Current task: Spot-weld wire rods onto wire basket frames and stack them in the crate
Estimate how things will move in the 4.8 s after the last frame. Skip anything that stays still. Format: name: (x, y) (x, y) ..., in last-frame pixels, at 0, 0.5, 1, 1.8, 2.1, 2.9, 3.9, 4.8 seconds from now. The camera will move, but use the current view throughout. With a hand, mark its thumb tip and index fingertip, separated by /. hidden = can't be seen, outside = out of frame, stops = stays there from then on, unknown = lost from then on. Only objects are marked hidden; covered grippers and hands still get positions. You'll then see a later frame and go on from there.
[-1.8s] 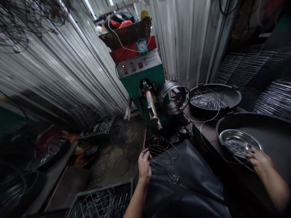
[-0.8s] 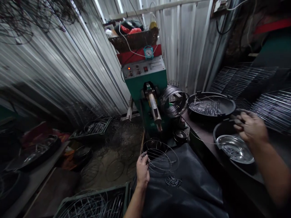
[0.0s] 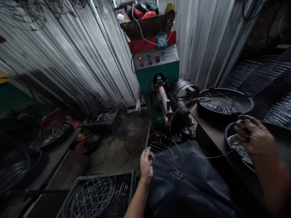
round wire basket frame: (165, 152) (170, 154) (173, 152) (187, 157) (188, 158) (194, 152) (182, 149) (171, 155)
large wire ring: (205, 127) (175, 150) (184, 156) (193, 157) (194, 158) (200, 151) (184, 146) (171, 153)
left hand: (149, 149)/(151, 148) (145, 148)/(154, 148) (147, 146)/(156, 147) (167, 148)/(172, 151) (167, 147)/(174, 150) (182, 144)/(182, 144) (172, 150)/(170, 140) (165, 162)/(159, 150)
right hand: (238, 122)/(239, 118) (190, 136)/(191, 134) (198, 138)/(197, 136) (198, 142)/(197, 140) (198, 141)/(198, 140) (194, 158)/(190, 154) (192, 142)/(190, 142) (177, 149)/(179, 151)

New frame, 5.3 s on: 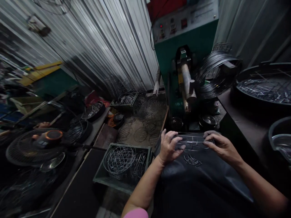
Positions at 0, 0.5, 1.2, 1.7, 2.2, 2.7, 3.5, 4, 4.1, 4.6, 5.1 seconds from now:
round wire basket frame: (192, 142) (192, 136) (193, 121) (193, 118) (192, 117) (193, 118) (193, 118) (194, 118) (194, 119) (193, 120) (194, 122)
large wire ring: (193, 140) (193, 134) (194, 120) (194, 116) (193, 116) (194, 116) (193, 116) (194, 117) (194, 118) (194, 119) (195, 120)
left hand: (184, 146)/(181, 139) (185, 137)/(184, 133) (185, 122)/(184, 120) (186, 118)/(185, 117) (186, 117)/(184, 117) (185, 118)/(184, 117) (187, 120)/(184, 116) (185, 114)/(184, 112) (184, 117)/(181, 112) (206, 132)/(195, 123) (200, 127)/(191, 123)
right hand: (204, 142)/(206, 143) (197, 134)/(197, 135) (201, 118)/(201, 120) (200, 114)/(201, 117) (199, 113)/(201, 117) (198, 111)/(201, 114) (199, 112)/(201, 115) (209, 117)/(208, 117) (210, 118)/(210, 119) (211, 122)/(210, 122) (203, 123)/(201, 124)

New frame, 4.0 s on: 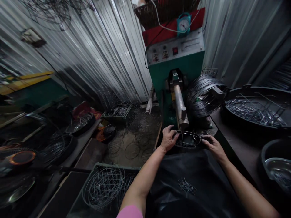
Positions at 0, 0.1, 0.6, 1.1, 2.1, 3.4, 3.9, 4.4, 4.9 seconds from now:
round wire basket frame: (187, 140) (187, 141) (186, 142) (187, 145) (185, 142) (186, 143) (181, 141) (181, 141) (182, 143)
large wire ring: (187, 139) (187, 140) (187, 141) (188, 144) (186, 141) (186, 142) (181, 140) (182, 139) (182, 142)
left hand: (178, 136)/(177, 133) (177, 139)/(174, 134) (200, 156)/(188, 145) (193, 152)/(184, 145) (187, 144)/(180, 142) (197, 153)/(187, 145) (187, 146)/(178, 143) (185, 141)/(176, 140) (174, 139)/(171, 140)
right hand: (202, 140)/(201, 138) (203, 141)/(203, 141) (205, 146)/(203, 145) (196, 149)/(195, 148) (202, 151)/(201, 149) (202, 152)/(199, 150) (192, 141)/(187, 140) (190, 137)/(187, 136) (191, 139)/(190, 141)

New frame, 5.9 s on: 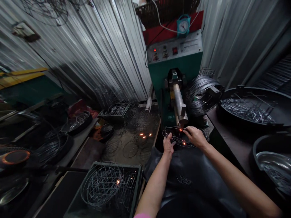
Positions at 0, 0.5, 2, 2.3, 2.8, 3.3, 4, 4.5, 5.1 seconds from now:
round wire basket frame: (180, 137) (183, 138) (183, 140) (186, 141) (183, 138) (182, 138) (183, 138) (186, 138) (179, 150)
large wire ring: (180, 136) (184, 136) (183, 139) (187, 140) (183, 137) (182, 136) (184, 136) (186, 137) (180, 149)
left hand: (170, 133)/(170, 135) (194, 146)/(181, 139) (177, 134)/(175, 137) (174, 135)/(176, 140) (168, 135)/(170, 140) (167, 135)/(169, 139) (172, 138)/(174, 141) (191, 146)/(183, 142) (176, 150)/(169, 146)
right hand: (183, 130)/(183, 133) (200, 141)/(200, 139) (190, 132)/(189, 131) (202, 142)/(200, 136) (192, 134)/(188, 132) (190, 132)/(186, 130) (203, 134)/(199, 128) (203, 142)/(198, 138) (182, 146)/(178, 144)

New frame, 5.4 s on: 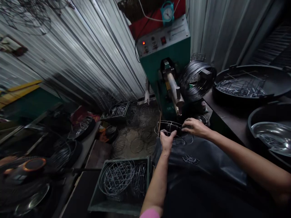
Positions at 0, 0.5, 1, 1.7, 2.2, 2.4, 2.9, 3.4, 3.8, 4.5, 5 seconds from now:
round wire basket frame: (175, 133) (177, 134) (179, 136) (182, 139) (185, 140) (185, 140) (184, 140) (177, 130) (180, 127) (181, 121) (181, 120)
large wire ring: (175, 131) (177, 133) (179, 135) (182, 138) (185, 138) (185, 138) (185, 138) (177, 129) (180, 125) (181, 119) (181, 118)
left hand: (175, 131)/(168, 132) (179, 132)/(171, 133) (183, 135)/(173, 133) (188, 137)/(177, 134) (192, 141)/(182, 137) (192, 142)/(182, 137) (190, 143)/(181, 138) (188, 138)/(179, 133) (193, 136)/(184, 132) (193, 129)/(185, 126) (193, 128)/(185, 125)
right hand: (182, 129)/(181, 127) (186, 129)/(184, 129) (189, 133)/(187, 133) (193, 134)/(192, 135) (196, 138)/(197, 139) (195, 135)/(196, 137) (197, 138)/(196, 138) (191, 131)/(193, 134) (196, 131)/(200, 133) (194, 124)/(197, 127) (194, 123)/(198, 126)

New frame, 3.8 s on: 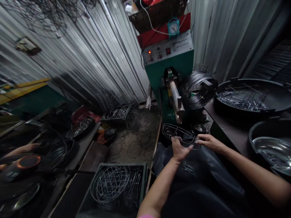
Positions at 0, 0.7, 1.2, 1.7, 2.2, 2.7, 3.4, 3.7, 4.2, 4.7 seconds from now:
round wire basket frame: (179, 135) (181, 129) (181, 128) (185, 131) (186, 134) (185, 135) (182, 134) (180, 130) (181, 129) (182, 130)
large wire ring: (180, 134) (181, 128) (181, 126) (185, 130) (186, 133) (186, 134) (182, 132) (180, 129) (181, 127) (183, 129)
left hand: (192, 145)/(183, 140) (193, 138)/(184, 134) (192, 137)/(185, 133) (193, 136)/(183, 133) (186, 135)/(178, 135) (184, 136)/(176, 136) (184, 136)/(176, 135) (185, 134)/(176, 132) (185, 131)/(176, 130) (185, 131)/(177, 131)
right hand: (195, 141)/(199, 144) (194, 134)/(197, 136) (194, 132)/(198, 135) (196, 132)/(196, 133) (190, 130)/(189, 130) (187, 130)/(187, 131) (187, 131)/(187, 132) (188, 128)/(189, 130) (187, 125)/(189, 126) (187, 124)/(188, 126)

